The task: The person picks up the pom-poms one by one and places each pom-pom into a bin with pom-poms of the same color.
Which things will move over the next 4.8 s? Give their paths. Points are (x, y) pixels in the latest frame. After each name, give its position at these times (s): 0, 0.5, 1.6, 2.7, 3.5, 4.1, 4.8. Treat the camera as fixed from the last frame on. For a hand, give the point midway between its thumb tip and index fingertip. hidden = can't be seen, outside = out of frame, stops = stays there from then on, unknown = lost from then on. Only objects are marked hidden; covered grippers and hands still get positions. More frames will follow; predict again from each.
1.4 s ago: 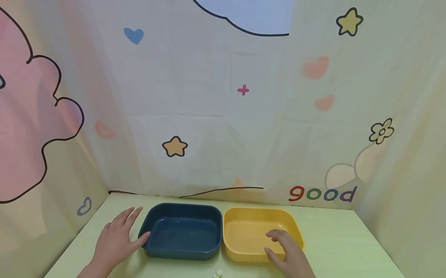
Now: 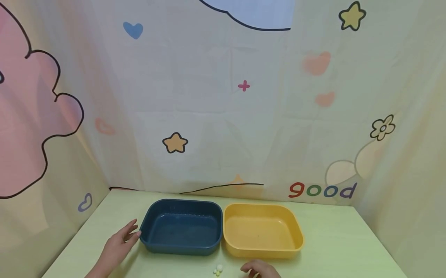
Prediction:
small yellow pom-pom: hidden hidden outside (236, 275) (244, 258) (256, 225) (266, 199)
right hand: (244, 266) (238, 269) (235, 272) (238, 267) (244, 252) (255, 220) (265, 197)

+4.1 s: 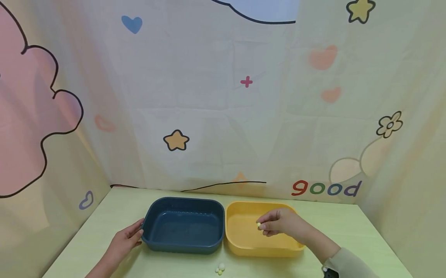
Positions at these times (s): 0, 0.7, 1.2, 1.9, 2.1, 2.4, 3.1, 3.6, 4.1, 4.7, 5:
small yellow pom-pom: (259, 225) (270, 198) (272, 202) (270, 209) (269, 210) (269, 212) (267, 217) (269, 222) (270, 225) stops
right hand: (257, 219) (268, 196) (271, 199) (268, 205) (268, 206) (266, 208) (266, 213) (267, 218) stops

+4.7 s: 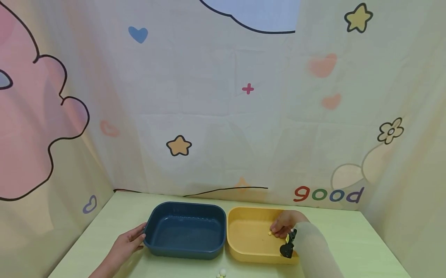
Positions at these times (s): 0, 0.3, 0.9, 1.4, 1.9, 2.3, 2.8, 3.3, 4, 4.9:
right hand: (270, 225) (270, 224) (268, 207) (267, 213) (258, 242) (251, 258) (243, 268) (238, 273) stops

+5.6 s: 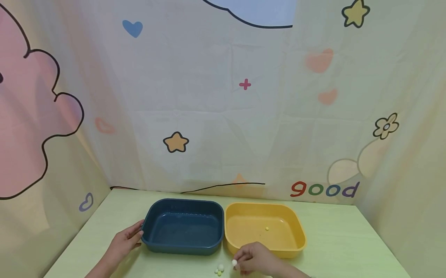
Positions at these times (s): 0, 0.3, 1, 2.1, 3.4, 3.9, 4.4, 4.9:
white pom-pom: (234, 263) (233, 254) (228, 229) (215, 204) (204, 199) (203, 205) (201, 207) (198, 212)
right hand: (235, 257) (234, 249) (230, 225) (220, 203) (208, 197) (207, 202) (205, 204) (201, 208)

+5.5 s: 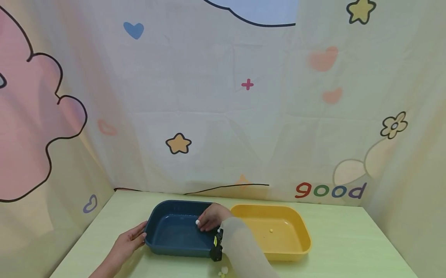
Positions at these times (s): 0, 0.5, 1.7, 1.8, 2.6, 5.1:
white pom-pom: (197, 222) (195, 227) (184, 225) stops
right hand: (201, 218) (201, 222) (207, 202) (208, 203) (221, 234) (234, 274)

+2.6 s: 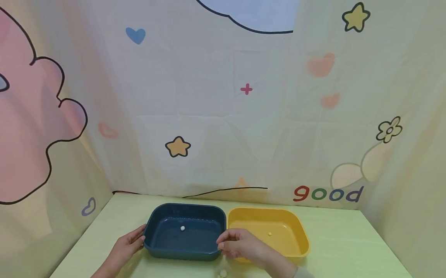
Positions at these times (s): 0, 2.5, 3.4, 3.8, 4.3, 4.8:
larger yellow pom-pom: hidden hidden (241, 271) (248, 254) (254, 231) (258, 217)
right hand: (220, 237) (233, 277) (241, 263) (246, 248) (252, 227) (256, 215)

